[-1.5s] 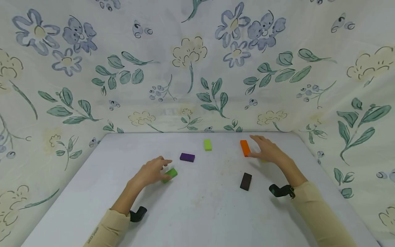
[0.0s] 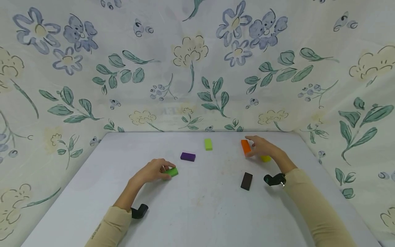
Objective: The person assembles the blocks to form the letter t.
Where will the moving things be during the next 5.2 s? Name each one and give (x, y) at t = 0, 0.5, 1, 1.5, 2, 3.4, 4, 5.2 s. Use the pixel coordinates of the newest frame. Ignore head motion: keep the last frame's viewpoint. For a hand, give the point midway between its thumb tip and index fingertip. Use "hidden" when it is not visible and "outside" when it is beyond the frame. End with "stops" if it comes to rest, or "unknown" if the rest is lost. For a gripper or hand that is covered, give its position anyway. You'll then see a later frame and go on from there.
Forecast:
orange block: (246, 147) (246, 147) (246, 148) (246, 148) (246, 148) (246, 148) (243, 149) (229, 154)
right hand: (240, 146) (238, 148) (238, 149) (238, 148) (238, 148) (238, 148) (235, 149) (219, 155)

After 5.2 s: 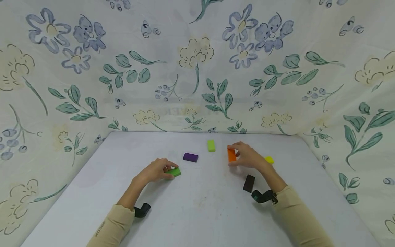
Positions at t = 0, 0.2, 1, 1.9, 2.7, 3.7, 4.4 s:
orange block: (232, 155) (230, 157) (221, 160) (216, 168) stops
right hand: (222, 156) (221, 158) (211, 163) (206, 169) stops

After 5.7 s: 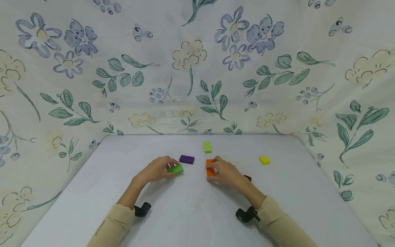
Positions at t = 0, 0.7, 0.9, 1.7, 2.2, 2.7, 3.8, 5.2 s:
green block: (176, 169) (185, 160) (187, 158) (196, 153) (200, 154) (203, 154) (205, 156) (205, 156)
left hand: (170, 170) (180, 161) (182, 158) (191, 154) (195, 154) (197, 155) (198, 157) (199, 158)

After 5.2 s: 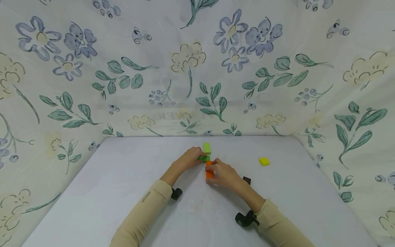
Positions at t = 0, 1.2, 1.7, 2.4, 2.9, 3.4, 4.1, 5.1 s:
left hand: (198, 159) (202, 170) (203, 173) stops
right hand: (200, 176) (200, 176) (201, 175) (202, 175) (205, 170) (206, 161) (204, 153) (202, 149)

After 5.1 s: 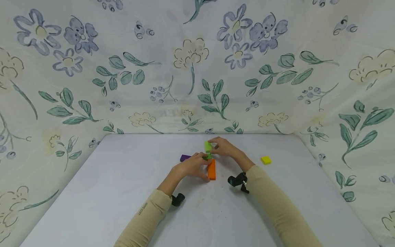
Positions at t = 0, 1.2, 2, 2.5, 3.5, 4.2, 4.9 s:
pale lime block: (208, 146) (208, 144) (208, 144) (209, 143) (217, 140) (217, 142) (218, 146)
right hand: (203, 147) (202, 145) (202, 148) (204, 144) (210, 141) (211, 144) (211, 147)

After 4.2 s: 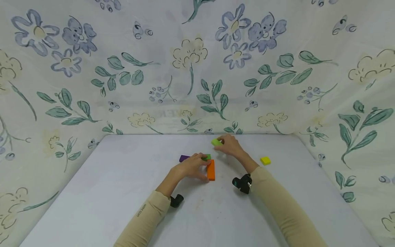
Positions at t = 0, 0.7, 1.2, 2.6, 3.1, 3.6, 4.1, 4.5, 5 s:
pale lime block: (217, 143) (217, 146) (216, 147) (217, 152) (218, 153) (218, 154) stops
right hand: (210, 144) (210, 147) (209, 148) (210, 154) (211, 155) (211, 156) (210, 158) stops

